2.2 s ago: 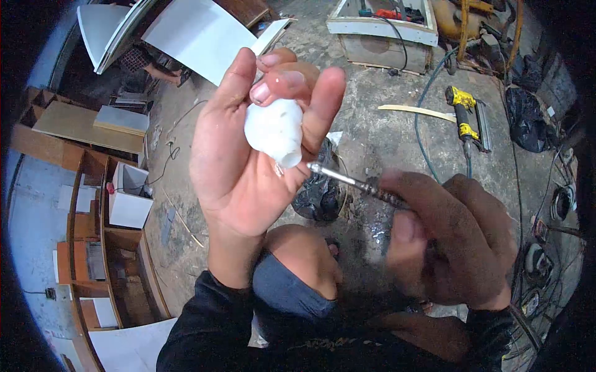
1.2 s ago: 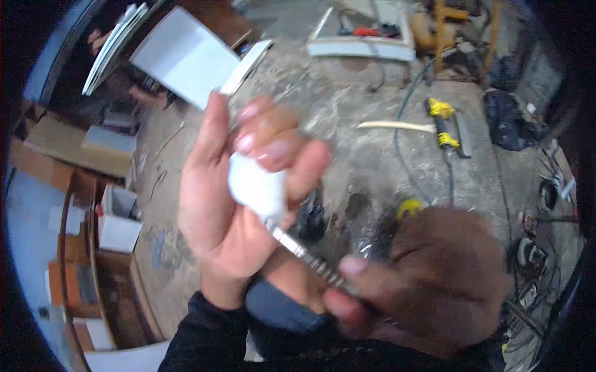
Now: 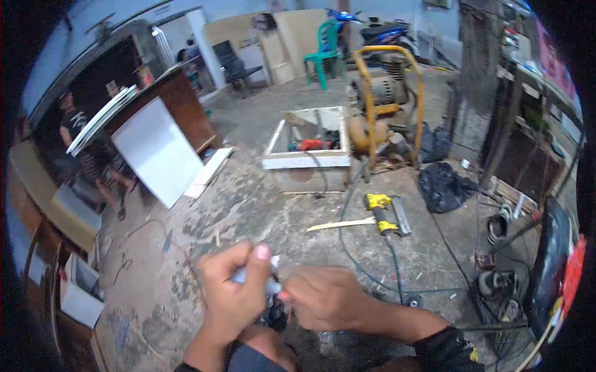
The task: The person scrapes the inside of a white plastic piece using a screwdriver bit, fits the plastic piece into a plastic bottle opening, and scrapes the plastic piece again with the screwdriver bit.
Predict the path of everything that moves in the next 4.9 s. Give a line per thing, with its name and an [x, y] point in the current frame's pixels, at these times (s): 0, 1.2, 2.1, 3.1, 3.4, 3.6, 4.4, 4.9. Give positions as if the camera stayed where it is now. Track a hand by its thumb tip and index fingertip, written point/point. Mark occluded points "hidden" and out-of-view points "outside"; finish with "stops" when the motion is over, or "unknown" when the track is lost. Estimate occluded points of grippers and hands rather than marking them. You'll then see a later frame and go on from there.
small white plastic bottle: [242, 276] [255, 268] [232, 269] [252, 274] [240, 265] [247, 271] [240, 276] [260, 270]
metal screwdriver bit: hidden [293, 277] [316, 269] [303, 288] [299, 292] [296, 287] [301, 305] [293, 295]
left hand: [261, 247]/[255, 276] [283, 260]/[259, 270] [262, 258]/[248, 270] [273, 250]/[258, 268] [268, 268]/[253, 271] [250, 229]/[253, 253] [230, 235]/[239, 257] [231, 232]/[255, 253]
right hand: [285, 297]/[295, 292] [293, 287]/[302, 288] [338, 266]/[335, 263] [293, 295]/[289, 284] [327, 298]/[316, 288] [322, 292]/[311, 281] [321, 317]/[313, 292] [292, 285]/[291, 269]

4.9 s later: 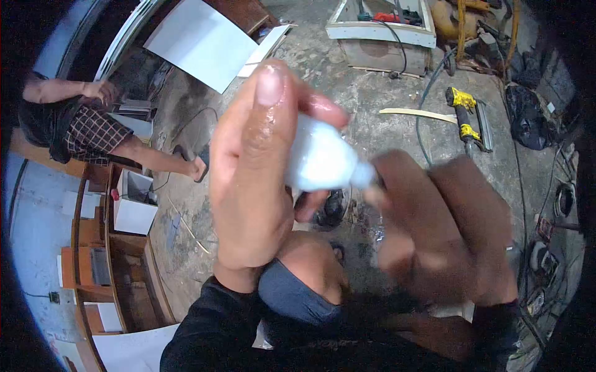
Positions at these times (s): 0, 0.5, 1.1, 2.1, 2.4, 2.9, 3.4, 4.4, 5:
small white plastic bottle: [322, 155] [334, 172] [253, 134] [279, 148] [278, 161] [283, 168] [327, 163] [288, 151] [277, 152]
metal screwdriver bit: [375, 211] [362, 189] [387, 167] [378, 231] [378, 243] [362, 258] [366, 177] [368, 196] [361, 232]
blue and yellow screwdriver handle: hidden hidden hidden [446, 219] [449, 221] [457, 222] [405, 204] hidden [436, 218]
left hand: [255, 65]/[315, 117] [366, 132]/[341, 158] [298, 100]/[284, 118] [247, 71]/[284, 111] [247, 72]/[291, 125] [233, 70]/[294, 139] [284, 60]/[340, 138] [273, 71]/[305, 131] [265, 75]/[289, 119]
right hand: [383, 195]/[389, 162] [369, 205]/[373, 191] [418, 184]/[406, 167] [419, 273]/[445, 216] [414, 285]/[441, 237] [408, 289]/[415, 262] [361, 183]/[362, 165] [403, 211]/[396, 189] [401, 263]/[406, 227]

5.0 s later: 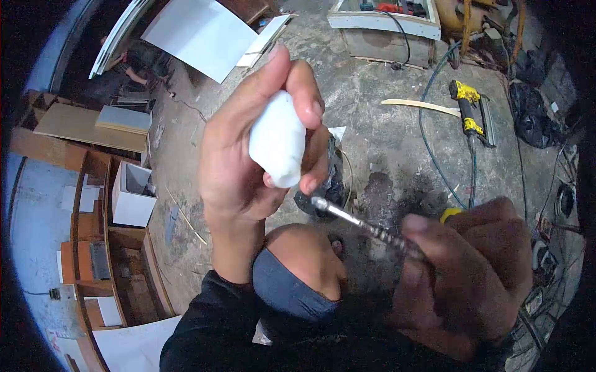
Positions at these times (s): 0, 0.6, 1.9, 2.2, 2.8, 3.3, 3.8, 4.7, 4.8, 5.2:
small white plastic bottle: [277, 139] [329, 170] [410, 119] [379, 122] [321, 142] [301, 158] [267, 154] [266, 128] [273, 125] [278, 129]
metal screwdriver bit: [371, 230] [361, 193] hidden [445, 131] [379, 135] [374, 172] [380, 159] [387, 142] [374, 153] [342, 179]
blue and yellow screwdriver handle: [452, 216] hidden [419, 213] [420, 226] [400, 230] [397, 258] [376, 260] [392, 222] [383, 226] [359, 208]
left hand: [265, 55]/[292, 102] [323, 63]/[337, 141] outside/[416, 96] [231, 18]/[384, 92] [244, 24]/[280, 138] [207, 34]/[255, 151] [124, 91]/[249, 166] [246, 53]/[243, 92] [262, 57]/[249, 82] [283, 65]/[255, 80]
right hand: [413, 264]/[420, 225] [371, 204]/[367, 183] [514, 112]/[449, 105] [527, 134]/[460, 117] [472, 104]/[440, 127] [499, 178]/[445, 191] [398, 126]/[379, 129] [495, 121]/[417, 126] [492, 166]/[404, 140] [392, 282]/[373, 219]

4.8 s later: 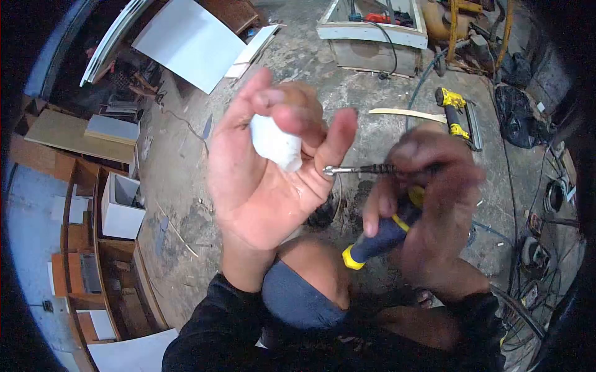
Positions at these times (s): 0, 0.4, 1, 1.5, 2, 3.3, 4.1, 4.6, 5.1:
small white plastic bottle: [277, 142] [281, 145] [234, 135] [253, 161] [264, 171] [289, 143] [306, 161] [267, 142] [289, 147]
metal screwdriver bit: [374, 169] [348, 194] [339, 226] [355, 220] [313, 218] [361, 199] [372, 192] [378, 187] [370, 222]
blue and yellow screwdriver handle: [384, 233] [364, 219] [356, 218] [367, 211] [381, 202] hidden hidden hidden hidden
left hand: [265, 75]/[256, 101] [283, 82]/[260, 99] [237, 78]/[225, 125] [242, 79]/[227, 118] [249, 80]/[229, 123] [291, 68]/[290, 97] [280, 68]/[292, 131] [210, 72]/[250, 115] [270, 60]/[279, 108]
right hand: [479, 177]/[399, 155] [398, 280]/[375, 228] [382, 248]/[367, 215] [389, 280]/[392, 245] [348, 292]/[332, 257] [378, 210]/[393, 218] [339, 208]/[350, 195] [387, 198]/[406, 213] [386, 245]/[408, 246]

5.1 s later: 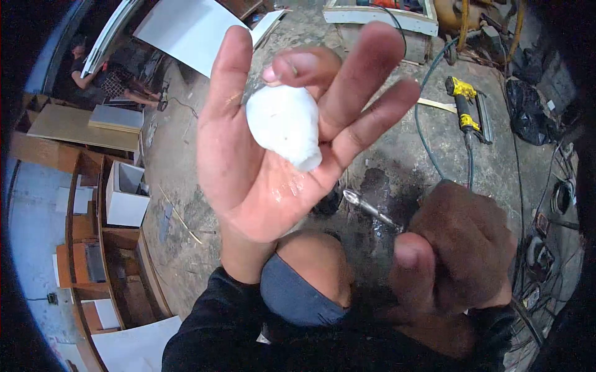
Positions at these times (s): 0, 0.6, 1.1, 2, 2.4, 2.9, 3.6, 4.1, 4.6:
small white plastic bottle: [284, 125] [303, 134] [287, 133] [261, 132] [284, 133] [293, 145] [290, 198] [251, 142] [277, 157]
metal screwdriver bit: [380, 216] [356, 203] [369, 201] [384, 198] [375, 212] [369, 247] [384, 206] [389, 191] [334, 238]
left hand: [263, 26]/[270, 76] [255, 38]/[307, 90] [215, 80]/[269, 216] [236, 46]/[230, 103] [275, 41]/[263, 87] [290, 50]/[265, 92] [266, 79]/[288, 161] [228, 71]/[255, 110] [260, 71]/[282, 107]
right hand: [398, 245]/[421, 245] [371, 225]/[414, 236] [337, 263]/[342, 246] [398, 212]/[417, 231] [401, 243]/[432, 250] [380, 271]/[434, 276] [337, 245]/[340, 233] [401, 209]/[420, 219] [356, 256]/[380, 254]

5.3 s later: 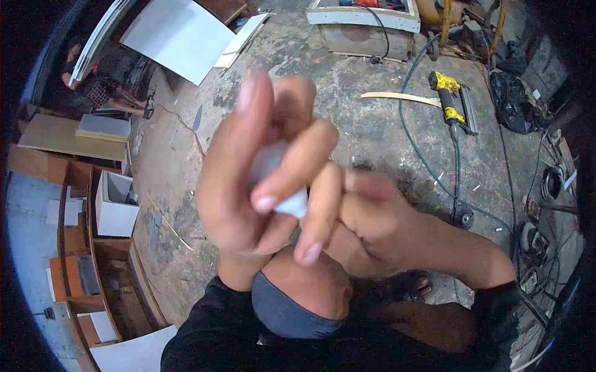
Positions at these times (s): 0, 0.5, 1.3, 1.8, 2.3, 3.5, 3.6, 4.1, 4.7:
small white plastic bottle: [277, 177] [255, 127] [265, 135] [292, 155] [189, 165] [298, 171] [297, 175] [300, 171] [268, 54]
metal screwdriver bit: [374, 180] [392, 165] [381, 199] [349, 183] [374, 171] [407, 144] [408, 147] [401, 148] [419, 176]
blue and yellow screwdriver handle: hidden hidden hidden hidden hidden [413, 275] [418, 277] [424, 280] [482, 255]
left hand: [241, 80]/[271, 150] [212, 68]/[228, 93] [193, 86]/[259, 119] [195, 98]/[298, 109] [145, 122]/[186, 146] [367, 164]/[354, 142] [360, 163]/[354, 143] [351, 144]/[346, 131] outside
right hand: [315, 239]/[310, 226] [404, 180]/[408, 199] [402, 228]/[411, 210] [340, 199]/[367, 202] [383, 198]/[395, 224] [439, 135]/[361, 166] [443, 137]/[363, 171] [446, 137]/[362, 168] [451, 212]/[442, 169]

